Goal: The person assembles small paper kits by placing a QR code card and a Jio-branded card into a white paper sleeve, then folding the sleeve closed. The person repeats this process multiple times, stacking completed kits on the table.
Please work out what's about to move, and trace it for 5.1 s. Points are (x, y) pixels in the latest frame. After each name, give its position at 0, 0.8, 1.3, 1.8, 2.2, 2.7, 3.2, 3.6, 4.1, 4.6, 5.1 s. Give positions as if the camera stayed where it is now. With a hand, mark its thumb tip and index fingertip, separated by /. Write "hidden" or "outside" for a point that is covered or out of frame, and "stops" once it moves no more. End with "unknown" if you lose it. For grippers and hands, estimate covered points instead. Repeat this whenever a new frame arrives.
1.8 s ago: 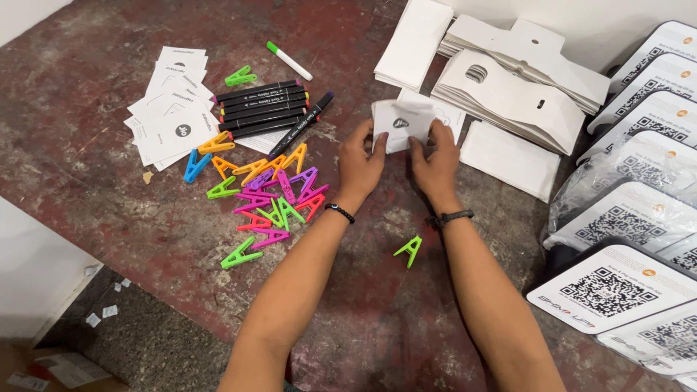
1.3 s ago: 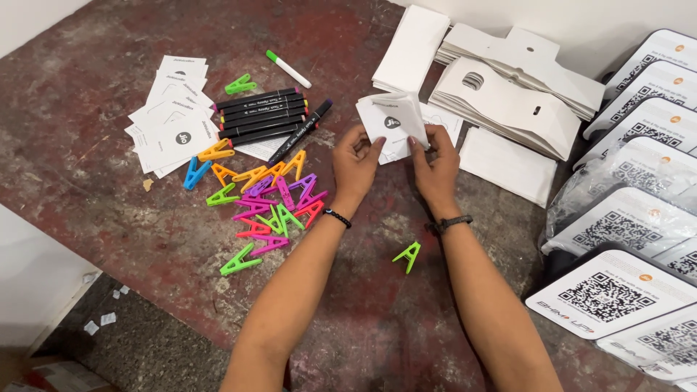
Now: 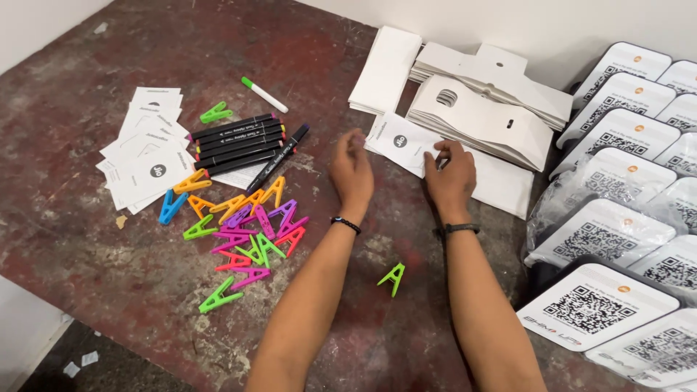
small stack of white Jio cards: (150, 143) (150, 143) (150, 143) (150, 143) (150, 143) (150, 143) (168, 130) (163, 129) (173, 91) (250, 83) (303, 131)
few white QR code cards: hidden hidden hidden hidden hidden hidden hidden hidden hidden (275, 160) (323, 174)
black marker with dark blue tip: (279, 158) (279, 158) (279, 158) (279, 158) (279, 158) (279, 158) (279, 158) (288, 174) (293, 173) (308, 168) hidden
left hand: (361, 137)/(357, 128) (376, 163)/(376, 142) (376, 166)/(374, 137) (378, 165)/(369, 132) (384, 158)/(383, 136) (184, 123)/(155, 108) (178, 159)/(132, 128) (185, 141)/(134, 128) (173, 113)/(158, 98) (243, 91)/(240, 79) (272, 94)/(276, 81)
right hand: (428, 157)/(439, 149) (411, 167)/(423, 152) (414, 166)/(420, 152) (412, 164)/(421, 152) (412, 164)/(417, 153) (328, 174)/(319, 157) (227, 205)/(216, 191) (276, 195)/(265, 185) (278, 193)/(266, 184) (353, 174)/(349, 157) (366, 197)/(368, 181)

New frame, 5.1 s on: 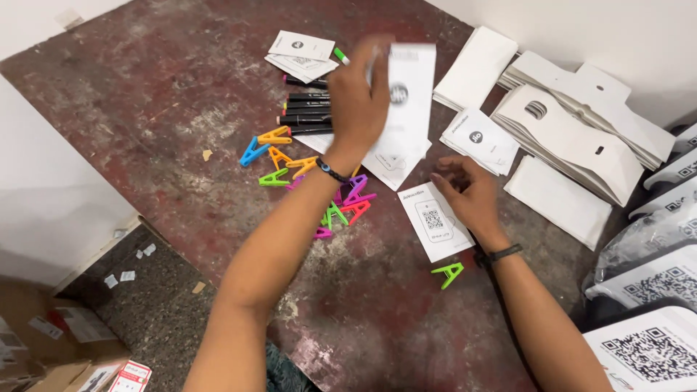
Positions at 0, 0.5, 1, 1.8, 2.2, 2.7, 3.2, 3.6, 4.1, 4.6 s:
small stack of white Jio cards: (404, 98) (442, 179) (426, 204) (479, 151) (483, 138) (471, 140) (507, 122) (489, 134) (483, 131) (484, 130)
white QR code card: (435, 221) (435, 221) (448, 232) hidden hidden hidden hidden hidden hidden hidden
left hand: (384, 56)/(390, 44) (426, 145)/(424, 137) (419, 161)/(427, 154) (458, 148)/(455, 138) (451, 151)/(449, 125) (448, 150)/(446, 147) (469, 150)/(458, 121) (463, 154)/(438, 117) (457, 155)/(445, 118) (458, 156)/(454, 122)
right hand: (436, 179)/(441, 164) (455, 163)/(456, 150) (426, 219)/(455, 178) (474, 161)/(495, 142) (479, 156)/(497, 144) (477, 158)/(488, 150) (527, 150)/(555, 141) (515, 147)/(528, 149) (479, 157)/(509, 142) (484, 159)/(492, 150)

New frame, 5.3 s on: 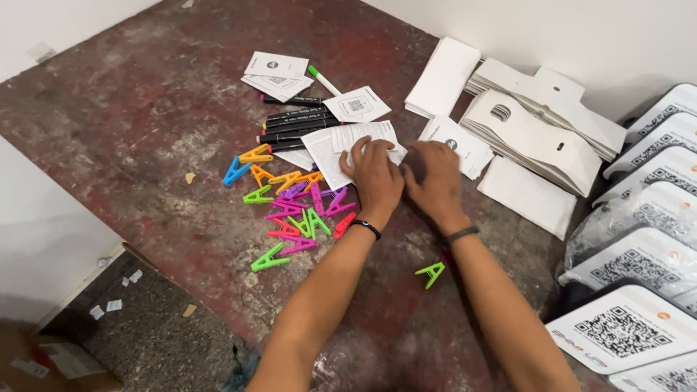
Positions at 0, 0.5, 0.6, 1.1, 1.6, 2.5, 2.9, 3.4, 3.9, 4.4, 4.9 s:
few white QR code cards: (372, 156) (370, 159) (374, 159) (388, 158) (394, 154) (408, 153) (426, 151) (455, 140) (462, 147) (455, 141) (456, 142)
left hand: (389, 165)/(391, 146) (379, 160)/(376, 144) (381, 159)/(376, 139) (375, 166)/(375, 136) (380, 160)/(379, 138) (386, 144)/(385, 130) (408, 150)/(400, 128) (425, 170)/(432, 137) (422, 155)/(418, 133) (425, 155)/(416, 135) (424, 150)/(419, 144)
right hand: (406, 170)/(412, 148) (379, 164)/(382, 142) (383, 163)/(384, 144) (409, 152)/(410, 145) (403, 154)/(411, 141) (434, 142)/(452, 126) (437, 155)/(445, 145) (462, 155)/(487, 140) (474, 154)/(494, 134) (484, 151)/(500, 135) (466, 166)/(462, 156)

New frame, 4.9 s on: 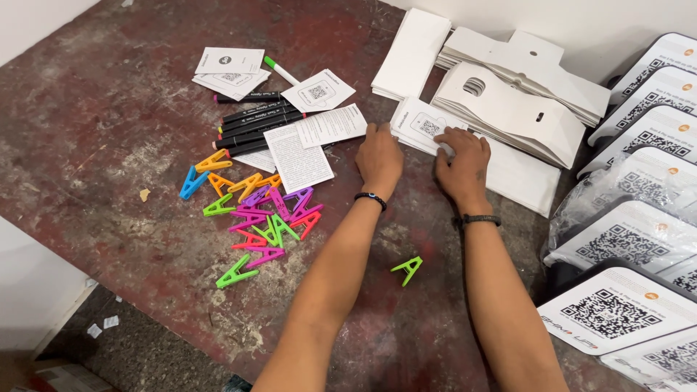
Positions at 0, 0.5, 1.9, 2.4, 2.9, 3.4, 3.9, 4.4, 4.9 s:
white Jio card with printed text: (298, 157) (298, 157) (296, 142) (398, 128) (414, 128) (412, 146) (407, 140) (420, 132) (438, 130)
white QR card with printed text: (331, 126) (331, 126) (330, 118) (436, 124) (445, 121) (414, 112) hidden hidden hidden
left hand: (395, 138)/(389, 132) (395, 146)/(388, 139) (301, 170)/(294, 152) (383, 138)/(385, 126) (412, 149)/(401, 123) (394, 145)/(386, 125) (390, 143)/(383, 139) (397, 149)/(365, 121) (412, 161)/(384, 123)
right hand: (441, 152)/(436, 142) (454, 157)/(464, 141) (352, 153)/(339, 135) (428, 150)/(447, 125) (432, 149)/(437, 137) (421, 158)/(425, 141) (420, 158)/(428, 146) (456, 140)/(475, 131) (474, 136)/(483, 134)

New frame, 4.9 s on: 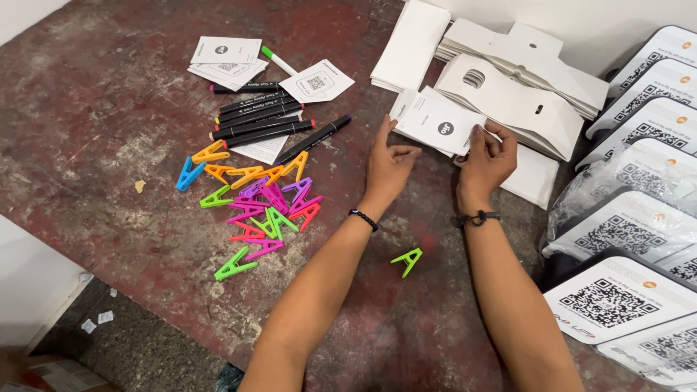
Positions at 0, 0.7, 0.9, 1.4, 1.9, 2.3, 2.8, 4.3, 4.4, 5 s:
white Jio card with printed text: (439, 124) (428, 139) (425, 136) (420, 132) (422, 129) (422, 122) (431, 120) (427, 132) stops
few white QR code cards: (228, 70) (228, 70) (228, 70) (228, 70) (228, 70) (228, 70) (228, 70) (218, 79) (218, 78) (262, 46)
white Jio card: (225, 50) (225, 50) (225, 50) (225, 50) (225, 50) (225, 50) (225, 50) (214, 64) (213, 61) (279, 95)
left hand: (413, 154)/(386, 115) (389, 141)/(387, 127) (387, 138)/(385, 128) (383, 130)/(377, 116) (389, 130)/(379, 114) (389, 130)/(379, 117) (399, 142)/(385, 116) (260, 89)/(234, 66) (258, 91)/(225, 66) (249, 53)/(249, 47)
right hand: (476, 129)/(485, 127) (462, 139)/(478, 123) (451, 144)/(470, 120) (447, 138)/(473, 115) (445, 143)/(457, 129) (451, 136)/(469, 125) (454, 136)/(463, 132) (309, 153)/(303, 140) (297, 153)/(289, 138) (305, 137)/(304, 124)

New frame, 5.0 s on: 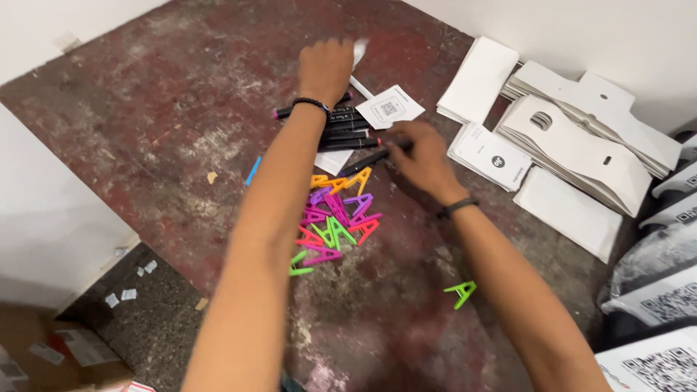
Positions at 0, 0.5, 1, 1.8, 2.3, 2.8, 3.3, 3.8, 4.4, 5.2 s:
few white QR code cards: (357, 52) (459, 165) (465, 173) (496, 160) (511, 152) (509, 163) (518, 157) (520, 158) (504, 156) (526, 148)
white Jio card: (378, 102) (460, 152) (427, 128) (455, 136) (481, 145) stops
left hand: (344, 57)/(343, 52) (445, 123)/(435, 107) (426, 158)/(426, 151) (445, 156)/(438, 150) (471, 154)/(470, 140) (471, 156)/(474, 144) (471, 165)/(468, 155) (478, 168)/(480, 138) (460, 153)/(451, 113) (474, 174)/(469, 138)
right hand: (390, 144)/(391, 131) (475, 178)/(482, 156) (482, 175)/(488, 160) (495, 167)/(506, 149) (487, 173)/(491, 157) (491, 168)/(485, 158) (506, 168)/(503, 160) (514, 167)/(526, 155) (522, 176)/(539, 161) (549, 167)/(550, 168)

